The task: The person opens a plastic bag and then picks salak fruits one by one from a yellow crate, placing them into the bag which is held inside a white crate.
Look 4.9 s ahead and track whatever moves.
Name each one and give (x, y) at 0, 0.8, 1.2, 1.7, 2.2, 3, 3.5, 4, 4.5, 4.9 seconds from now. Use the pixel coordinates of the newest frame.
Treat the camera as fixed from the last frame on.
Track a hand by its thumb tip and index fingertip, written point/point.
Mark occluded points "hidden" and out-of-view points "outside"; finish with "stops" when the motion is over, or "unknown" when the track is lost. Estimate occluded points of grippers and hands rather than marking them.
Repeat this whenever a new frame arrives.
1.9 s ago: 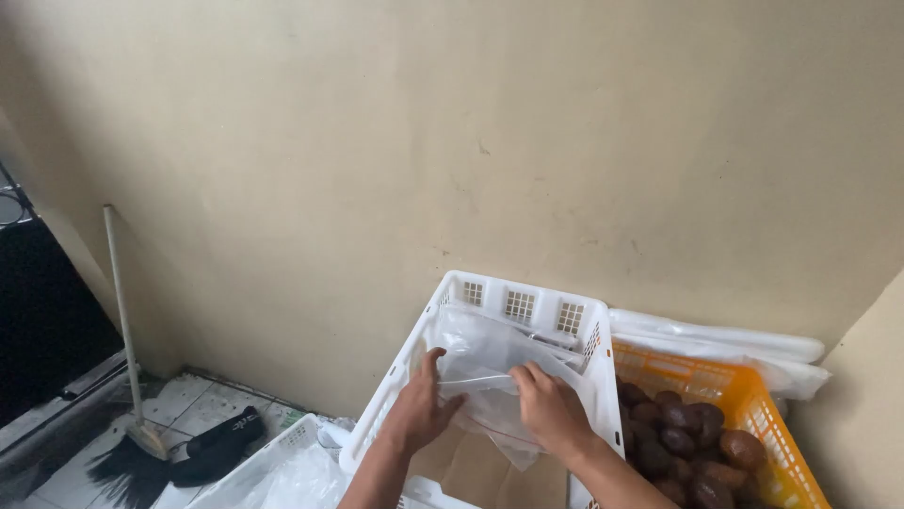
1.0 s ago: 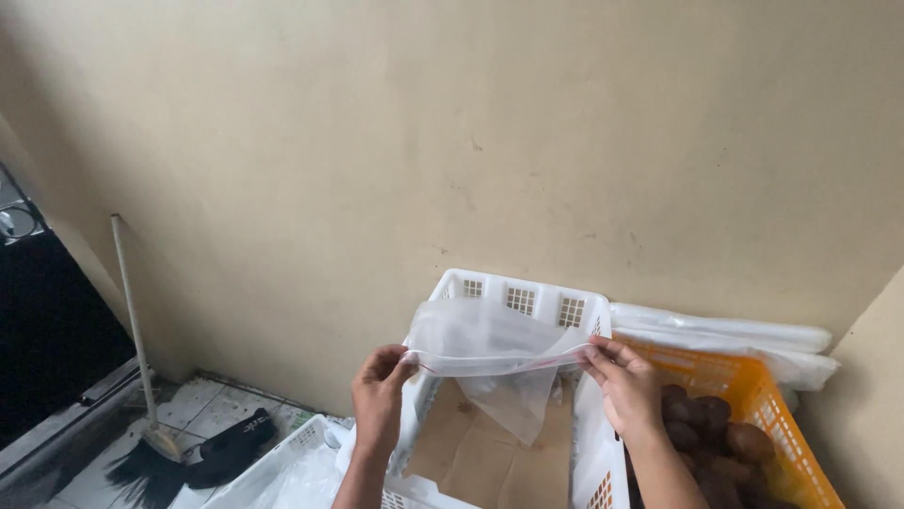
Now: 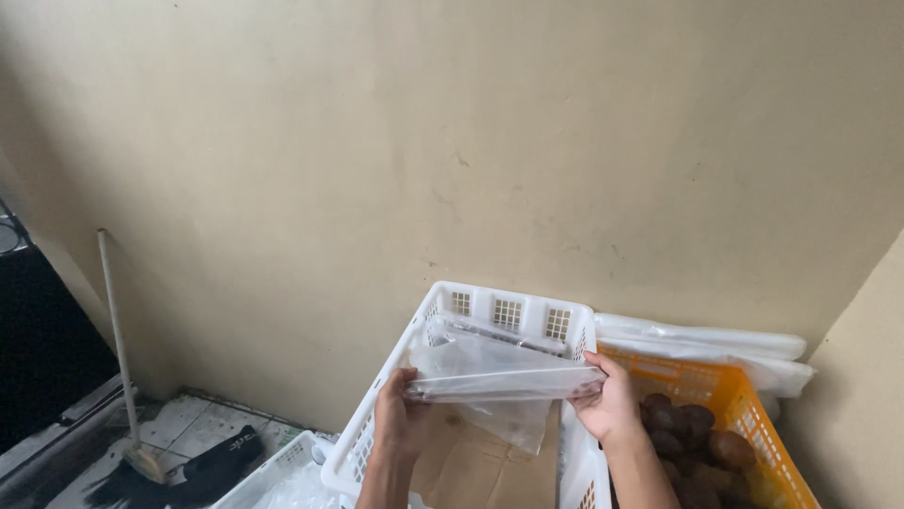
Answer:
clear plastic bag: (501, 379) (492, 361) (505, 359) (511, 379) (501, 379) (509, 368) (507, 390) (494, 377) (501, 367) (521, 371)
left hand: (414, 373)/(411, 372) (401, 351)/(400, 343) (419, 363)/(413, 353) (426, 370)/(427, 372) (417, 370)/(414, 355) (426, 367)/(423, 358) (415, 358)/(417, 364) (410, 367)/(410, 359) (418, 368)/(412, 352) (441, 367)/(438, 362)
right hand: (584, 355)/(600, 372) (587, 350)/(589, 343) (597, 356)/(600, 340) (599, 355)/(610, 364) (595, 363)/(596, 350) (595, 365)/(597, 344) (592, 359)/(606, 369) (601, 363)/(596, 346) (600, 349)/(604, 339) (600, 362)/(601, 343)

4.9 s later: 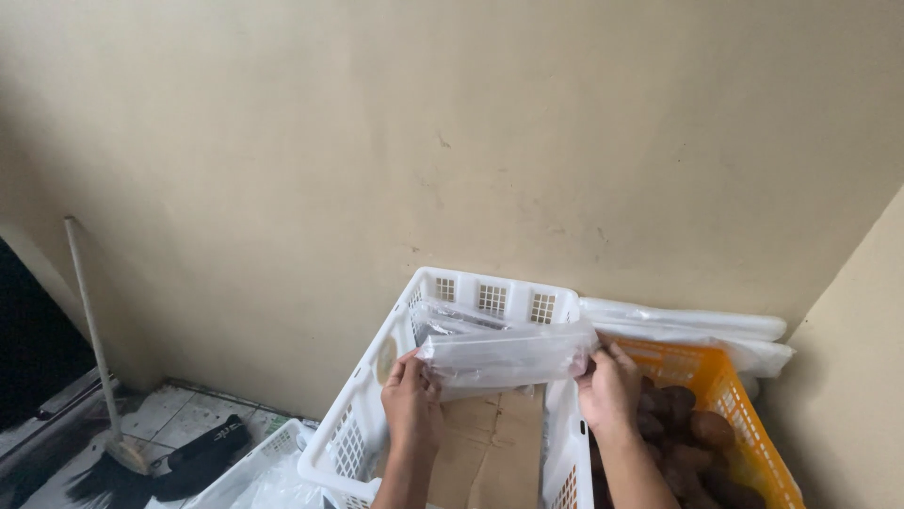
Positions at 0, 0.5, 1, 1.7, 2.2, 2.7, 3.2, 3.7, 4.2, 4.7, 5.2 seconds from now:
clear plastic bag: (506, 359) (509, 384) (489, 365) (483, 359) (477, 369) (478, 384) (493, 368) (464, 368) (486, 364) (491, 379) (469, 367)
left hand: (423, 357)/(420, 352) (415, 381)/(413, 382) (410, 362)/(412, 354) (395, 374)/(392, 354) (391, 377)/(387, 373) (394, 370)/(401, 379) (419, 378)/(415, 369) (370, 376)/(372, 362) (401, 374)/(399, 366) (400, 368)/(403, 375) (380, 376)/(382, 364)
right hand: (585, 348)/(586, 329) (602, 353)/(618, 368) (579, 346)/(570, 337) (574, 354)/(565, 337) (566, 360)/(566, 340) (557, 355)/(551, 364) (583, 357)/(585, 354) (544, 371)/(541, 351) (576, 355)/(573, 332) (576, 347)/(583, 358) (550, 357)/(551, 333)

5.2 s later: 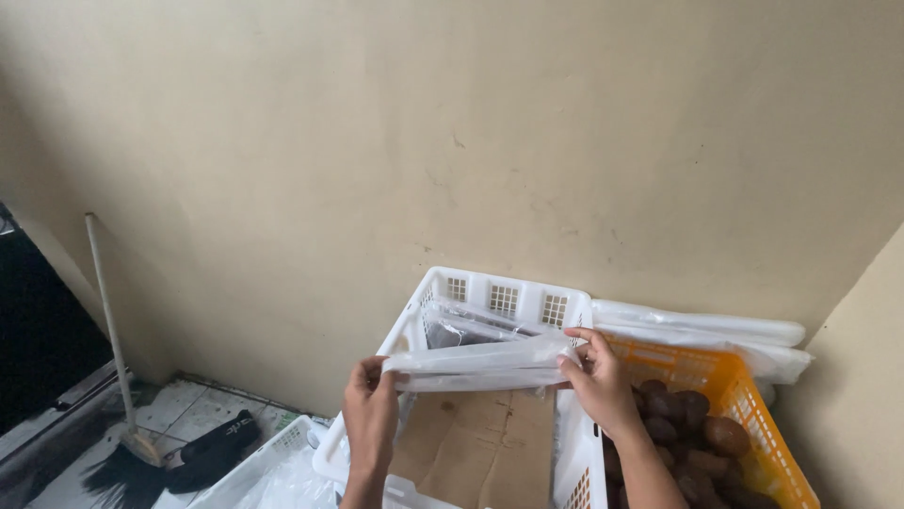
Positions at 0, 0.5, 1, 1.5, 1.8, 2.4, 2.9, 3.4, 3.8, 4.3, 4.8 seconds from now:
clear plastic bag: (480, 368) (510, 382) (497, 403) (487, 419) (491, 442) (501, 419) (474, 406) (481, 370) (478, 351) (478, 384) (475, 380)
left hand: (391, 374)/(394, 363) (458, 407)/(471, 396) (429, 406)/(447, 362) (438, 419)/(466, 386) (453, 421)/(467, 389) (431, 419)/(429, 428) (400, 396)/(409, 391) (405, 373)/(402, 363) (391, 381)/(375, 368) (395, 417)/(399, 396) (406, 382)/(409, 381)
right hand: (562, 358)/(563, 335) (563, 357)/(553, 340) (531, 386)/(535, 362) (511, 436)/(493, 419) (531, 499)/(493, 411) (500, 462)/(497, 393) (514, 376)/(511, 360) (553, 357)/(551, 342) (569, 360)/(571, 339) (558, 356)/(569, 364) (567, 357)/(562, 348)

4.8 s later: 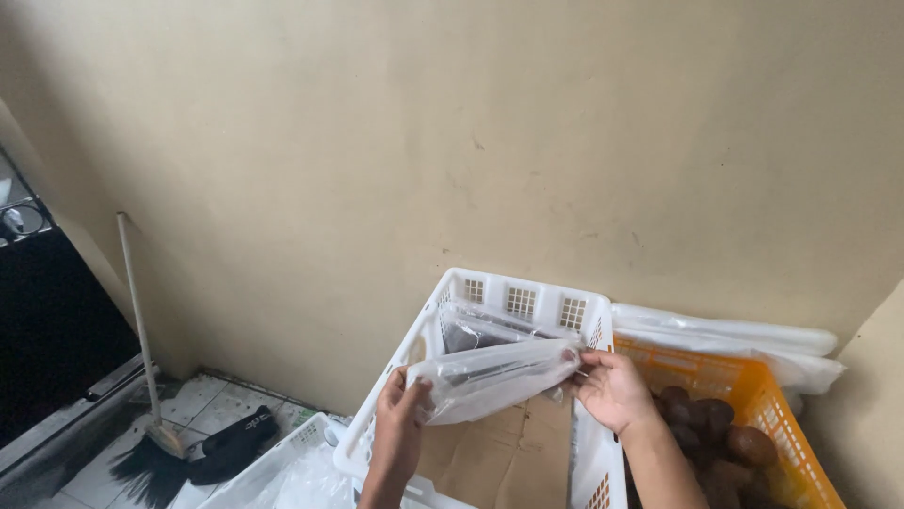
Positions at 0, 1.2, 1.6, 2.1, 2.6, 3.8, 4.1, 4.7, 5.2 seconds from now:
clear plastic bag: (492, 380) (500, 443) (499, 460) (504, 474) (513, 468) stops
dark brown salak fruit: hidden hidden hidden hidden hidden (719, 388) (719, 393) (721, 407) (719, 404)
left hand: (424, 380)/(427, 379) (505, 484)/(481, 424) (499, 497)/(478, 463) outside/(536, 490) (479, 412)/(472, 421) (474, 412)/(464, 425) (473, 414)/(463, 431) stops
right hand: (584, 360)/(579, 351) (530, 404)/(539, 380) (546, 422)/(537, 419) outside/(514, 461) (594, 369)/(589, 366) (703, 412)/(704, 369) (725, 376)/(702, 368) (723, 395)/(719, 380) (700, 397)/(701, 388)

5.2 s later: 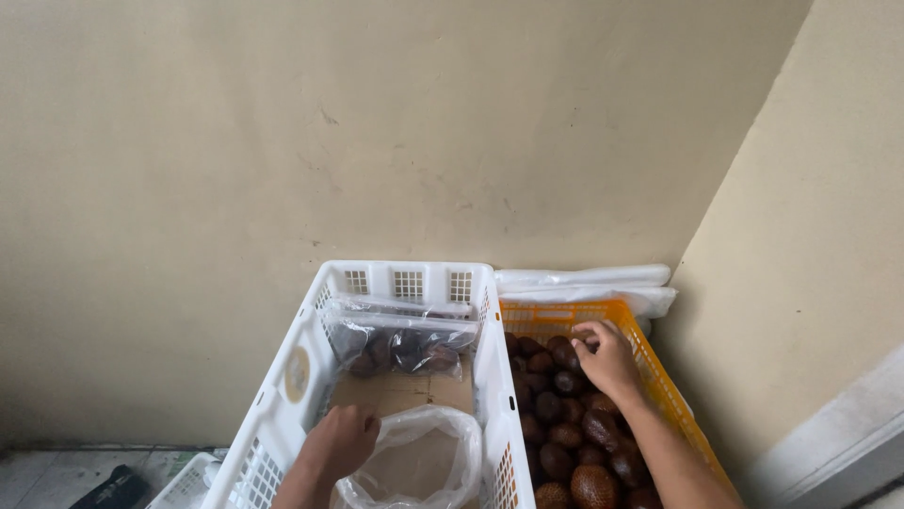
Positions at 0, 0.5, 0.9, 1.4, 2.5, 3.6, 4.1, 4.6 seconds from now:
dark brown salak fruit: hidden hidden hidden hidden (546, 375) (586, 340) (581, 345) (571, 344)
left hand: (371, 419)/(363, 437) (369, 420)/(360, 438) (369, 422)/(361, 436) (370, 424)/(363, 440) (367, 432)/(362, 447) (371, 431)/(365, 443) (368, 436)/(362, 451) (364, 437)/(359, 453)
right hand: (575, 341)/(575, 333) (525, 395)/(520, 364) (511, 403)/(511, 378) (545, 379)/(522, 370) (539, 389)/(533, 378) (599, 324)/(580, 318) (589, 328)/(579, 327) (554, 347)/(563, 329)

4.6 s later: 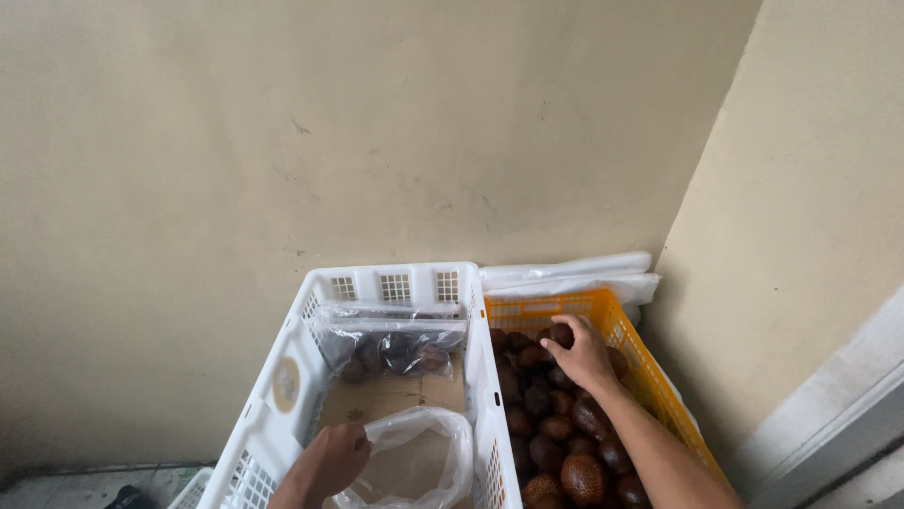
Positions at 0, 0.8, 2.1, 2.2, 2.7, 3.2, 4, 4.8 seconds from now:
reddish-brown salak fruit: hidden hidden hidden hidden (570, 345) (587, 322) (591, 326) (600, 321)
right hand: (544, 341)/(552, 323) (526, 359)/(527, 360) (553, 349)/(577, 353) (545, 376)/(579, 365) (572, 370)/(559, 339) (570, 319)/(575, 315) (592, 306)/(596, 309) (620, 307)/(600, 306)

